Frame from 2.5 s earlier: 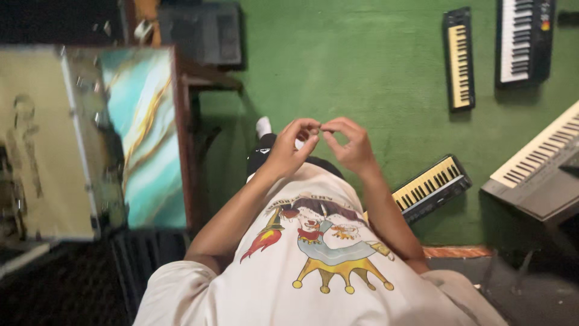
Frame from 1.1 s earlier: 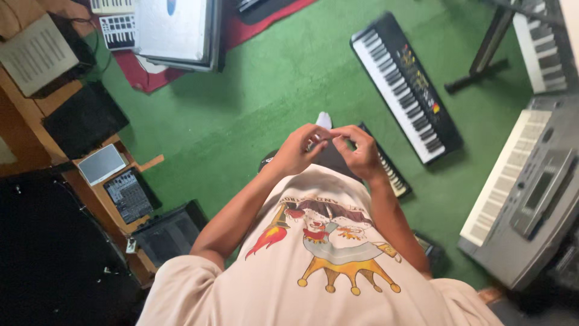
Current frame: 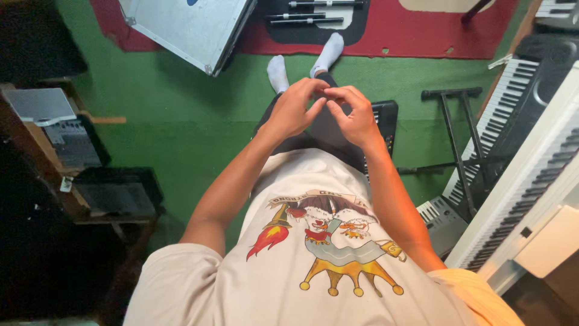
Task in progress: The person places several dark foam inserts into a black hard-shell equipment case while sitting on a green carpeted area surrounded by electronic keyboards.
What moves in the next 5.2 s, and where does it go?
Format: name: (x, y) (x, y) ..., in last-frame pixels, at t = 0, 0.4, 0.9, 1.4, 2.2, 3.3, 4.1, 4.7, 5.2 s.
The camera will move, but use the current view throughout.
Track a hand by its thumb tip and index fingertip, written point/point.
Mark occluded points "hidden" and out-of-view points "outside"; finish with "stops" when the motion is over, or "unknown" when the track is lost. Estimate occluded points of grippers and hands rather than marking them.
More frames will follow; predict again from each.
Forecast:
dark foam insert: hidden hidden hidden hidden (310, 25) (362, 29) (249, 154) (182, 250) (169, 295)
left hand: (323, 105)/(326, 88) (315, 32)/(311, 17) outside outside (298, 23)/(289, 19) (349, 48)/(347, 38) (259, 158)/(246, 155) (190, 250)/(176, 267) (179, 283)/(159, 311)
right hand: (330, 105)/(328, 93) (338, 27)/(337, 21) outside outside (337, 21)/(331, 24) (413, 2)/outside (272, 151)/(241, 138) (198, 239)/(173, 243) (178, 291)/(169, 294)

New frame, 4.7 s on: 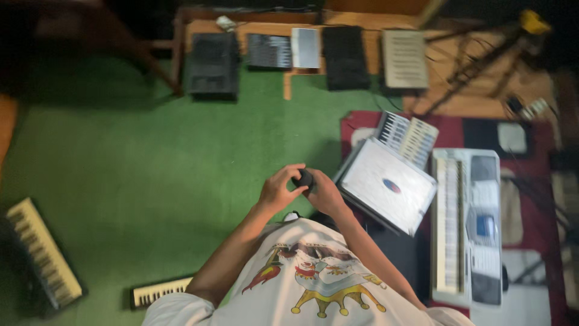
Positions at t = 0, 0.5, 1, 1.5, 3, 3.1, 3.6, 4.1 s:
dark foam insert: (303, 179) (224, 143) (131, 87) (23, 70) outside outside outside outside
left hand: (306, 189)/(297, 175) (231, 154)/(206, 129) (135, 96)/(107, 77) (31, 69)/(20, 71) outside outside outside outside
right hand: (303, 192)/(306, 170) (229, 155)/(225, 144) (148, 85)/(147, 82) (51, 74)/(42, 64) outside outside outside outside

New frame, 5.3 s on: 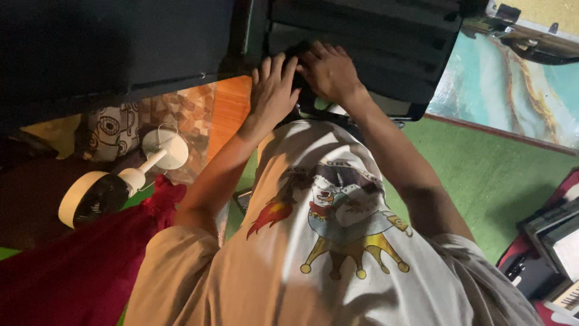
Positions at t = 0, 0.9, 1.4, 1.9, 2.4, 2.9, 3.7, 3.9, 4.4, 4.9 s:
dark foam insert: (303, 77) (302, 72) (318, 72) (332, 74) (331, 71) (324, 67) (319, 72) (318, 74) (319, 74) (313, 75)
left hand: (298, 90)/(293, 59) (287, 71)/(292, 54) (308, 85)/(297, 42) (313, 101)/(316, 57) (310, 84)/(318, 45) (318, 112)/(325, 86) (305, 105)/(306, 68) (307, 114)/(309, 69) (301, 115)/(308, 71) (285, 89)/(293, 83)
right hand: (300, 70)/(303, 58) (318, 80)/(311, 70) (336, 79)/(345, 50) (345, 102)/(350, 66) (330, 109)/(349, 64) (335, 115)/(337, 87) (337, 98)/(342, 68) (323, 95)/(334, 66) (313, 113)/(337, 74) (323, 113)/(336, 90)

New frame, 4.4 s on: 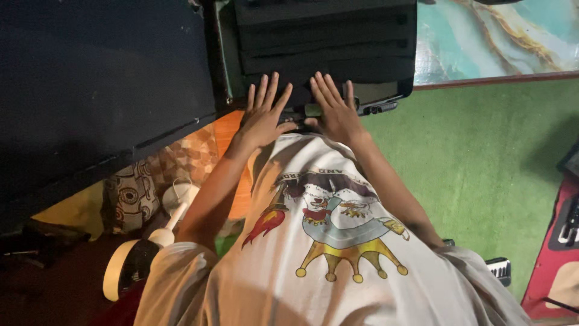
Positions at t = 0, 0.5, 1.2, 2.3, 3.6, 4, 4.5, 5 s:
left hand: (295, 126)/(289, 84) (274, 108)/(279, 100) (291, 116)/(284, 104) (453, 212)/(466, 204) outside outside outside outside
right hand: (306, 121)/(316, 78) (314, 117)/(320, 92) (324, 122)/(323, 106) (457, 215)/(469, 208) (568, 215)/(572, 214) outside outside outside

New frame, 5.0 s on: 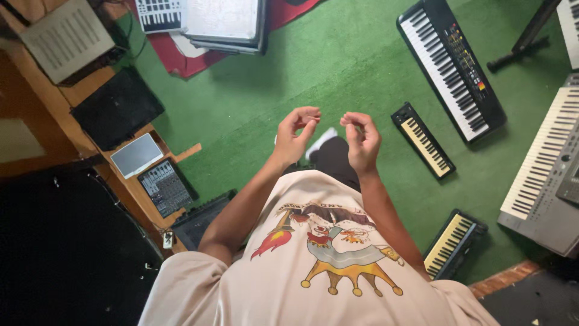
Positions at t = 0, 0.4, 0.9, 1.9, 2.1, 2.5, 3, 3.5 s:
left hand: (314, 122)/(316, 110) (341, 68)/(342, 57) outside outside (302, 2)/(297, 4) unknown
right hand: (350, 125)/(349, 116) (367, 71)/(365, 63) outside outside outside unknown

